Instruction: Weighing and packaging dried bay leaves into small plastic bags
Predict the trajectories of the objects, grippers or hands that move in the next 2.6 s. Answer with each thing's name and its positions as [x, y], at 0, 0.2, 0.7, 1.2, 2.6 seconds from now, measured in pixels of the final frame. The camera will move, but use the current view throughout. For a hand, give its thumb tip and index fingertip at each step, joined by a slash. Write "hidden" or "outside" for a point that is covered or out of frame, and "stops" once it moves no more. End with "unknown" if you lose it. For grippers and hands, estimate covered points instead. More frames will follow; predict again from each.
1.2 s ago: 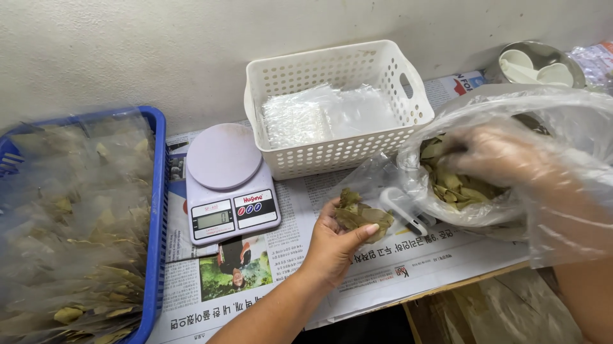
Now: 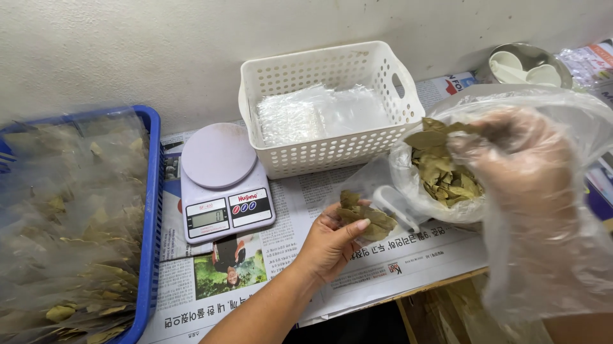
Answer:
bunch of dried bay leaves: [436, 140] [413, 155] [396, 168] [391, 182] [399, 163]
right hand: [462, 142]/[472, 129] [432, 159]/[448, 142] [408, 169]/[425, 161] [400, 179]/[411, 174] [398, 165]/[407, 155]

